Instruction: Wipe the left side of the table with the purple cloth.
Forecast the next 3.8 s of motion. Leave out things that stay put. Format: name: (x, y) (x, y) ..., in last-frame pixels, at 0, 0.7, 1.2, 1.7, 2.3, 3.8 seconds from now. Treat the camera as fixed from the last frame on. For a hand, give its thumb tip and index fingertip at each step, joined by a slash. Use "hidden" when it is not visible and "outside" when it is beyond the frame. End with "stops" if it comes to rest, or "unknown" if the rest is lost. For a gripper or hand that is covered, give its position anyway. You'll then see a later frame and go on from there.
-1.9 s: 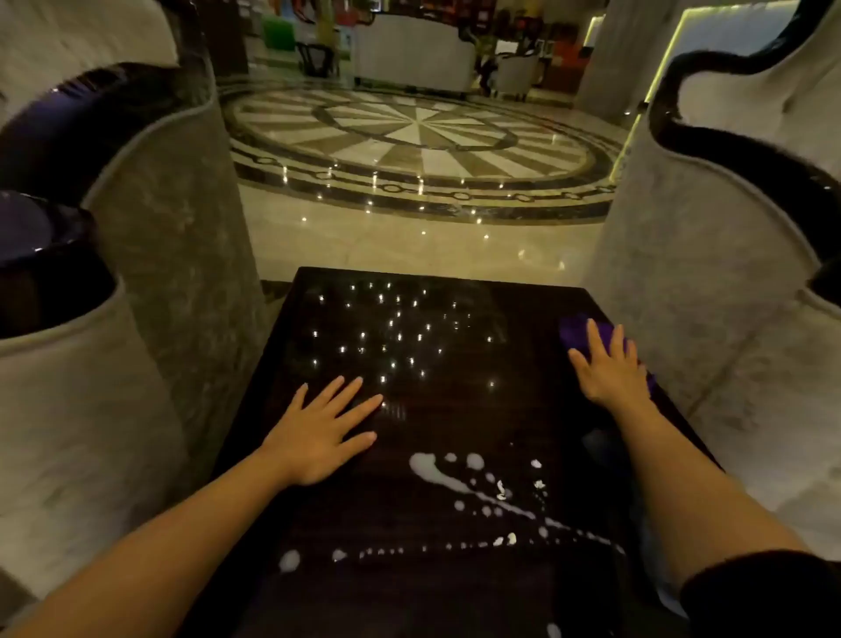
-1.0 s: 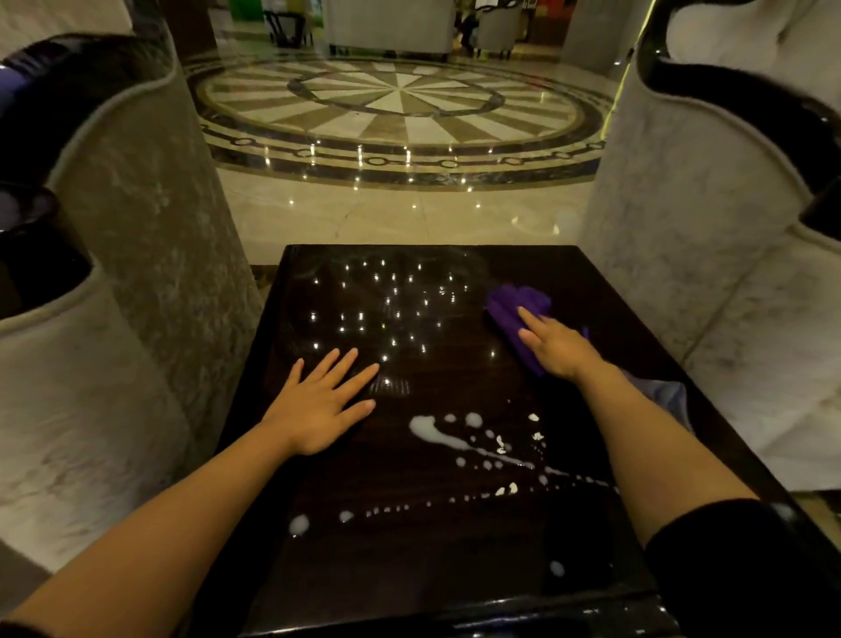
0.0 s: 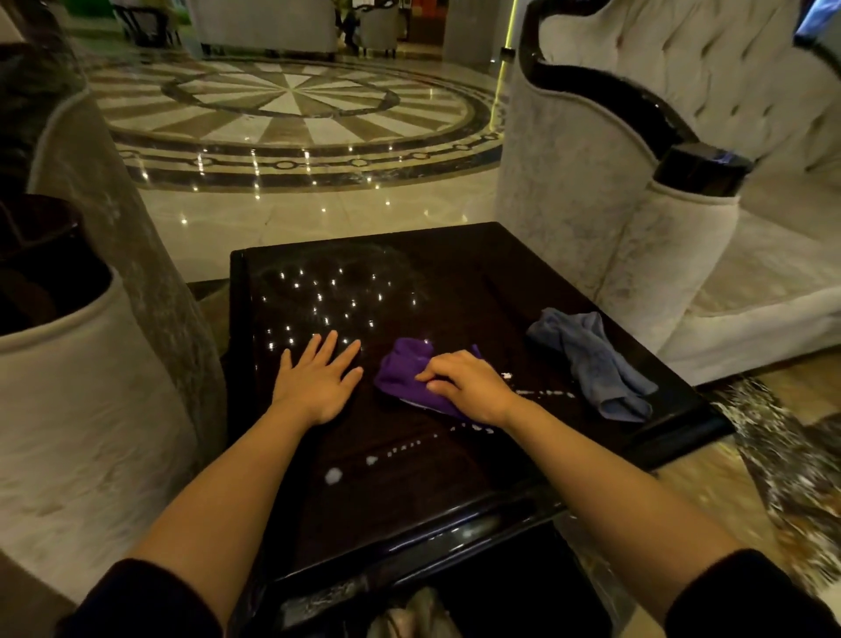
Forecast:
purple cloth: (420, 376) (425, 454) (482, 447) (523, 339) (506, 356) (427, 380)
left hand: (358, 366)/(352, 336) (353, 370)/(351, 342) (350, 377)/(348, 347) (349, 378)/(347, 346) (349, 379)/(347, 348) (314, 410)/(313, 373)
right hand: (428, 381)/(416, 376) (436, 463)/(420, 457) (503, 435)/(484, 430) (538, 337)/(519, 315) (512, 356)/(501, 336) (438, 366)/(413, 351)

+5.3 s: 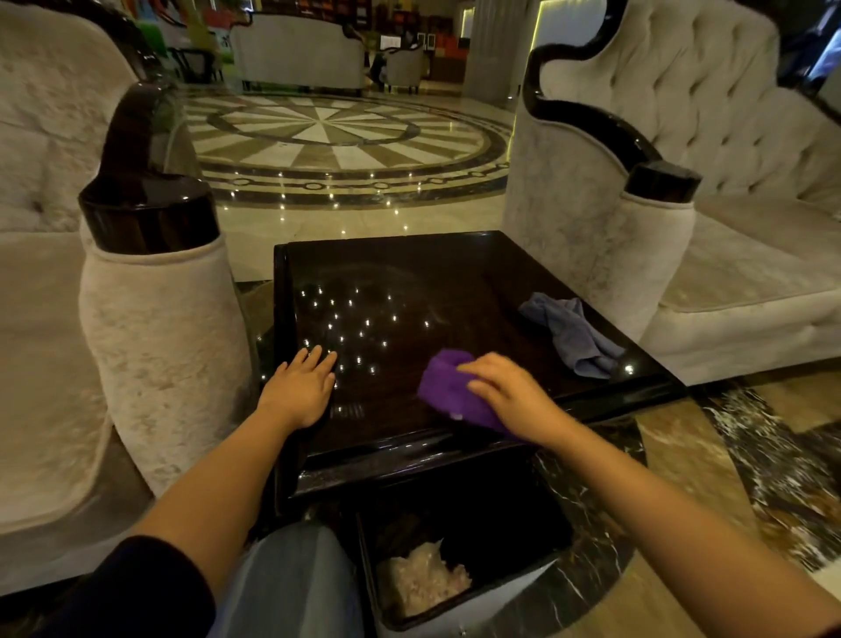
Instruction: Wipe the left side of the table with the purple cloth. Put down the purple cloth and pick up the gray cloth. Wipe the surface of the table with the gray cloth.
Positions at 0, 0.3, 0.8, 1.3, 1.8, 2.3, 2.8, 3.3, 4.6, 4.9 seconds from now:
purple cloth: (461, 391) (499, 354) (463, 380) (469, 457) (511, 456) (524, 434) (526, 290) (521, 259) (528, 269) (528, 269)
gray cloth: (574, 333) (574, 333) (574, 333) (574, 333) (574, 333) (574, 333) (574, 333) (574, 333) (558, 324) (513, 337)
left hand: (331, 373)/(330, 348) (332, 372)/(330, 347) (333, 373)/(331, 348) (343, 369)/(341, 335) (474, 535)/(491, 475) (470, 542)/(499, 492) (397, 321)/(394, 295) (386, 310)/(377, 292) (373, 325)/(371, 307) (361, 343)/(359, 323)
right hand: (468, 387)/(454, 372) (501, 341)/(496, 333) (455, 376)/(452, 363) (474, 447)/(463, 429) (508, 430)/(493, 421) (525, 402)/(508, 407) (538, 272)/(538, 267) (528, 244)/(520, 249) (535, 321)/(540, 301) (488, 345)/(481, 321)

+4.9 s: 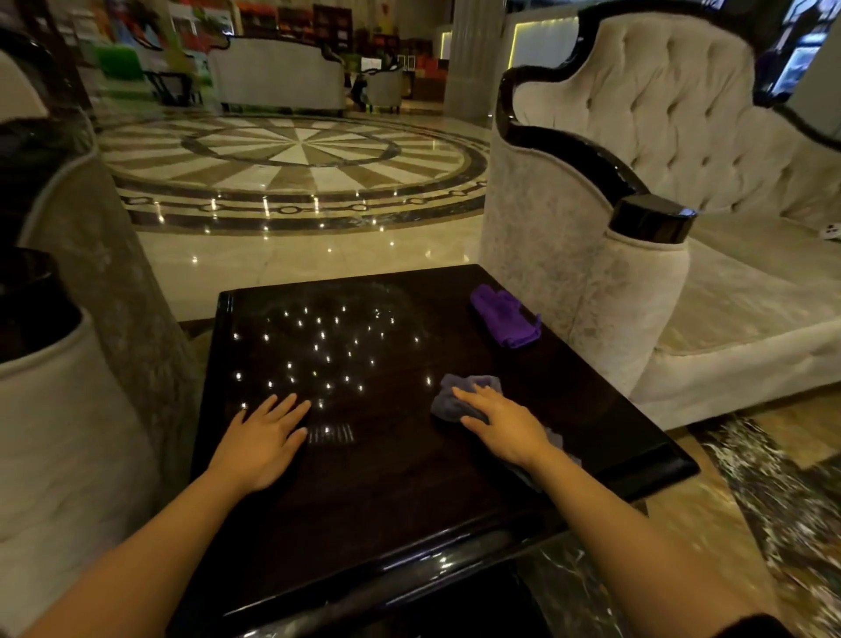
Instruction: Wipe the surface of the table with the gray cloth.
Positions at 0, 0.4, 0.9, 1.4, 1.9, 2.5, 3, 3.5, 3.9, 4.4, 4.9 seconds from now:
gray cloth: (486, 418) (388, 543) (471, 386) (467, 362) (366, 450) (435, 500) (446, 370) (379, 370) (339, 424) (352, 576) (566, 388)
left hand: (304, 424)/(305, 394) (298, 434)/(298, 403) (301, 431)/(301, 400) (301, 430)/(302, 398) (301, 433)/(300, 401) (297, 429)/(281, 398) (284, 448)/(270, 413) stops
right hand: (459, 418)/(450, 386) (365, 556)/(335, 518) (455, 361)/(444, 330) (443, 348)/(446, 332) (350, 474)/(325, 450) (447, 467)/(417, 445) (442, 343)/(433, 324) (346, 373)/(342, 352) (316, 442)/(291, 426) (364, 569)/(325, 577) (550, 368)/(530, 347)

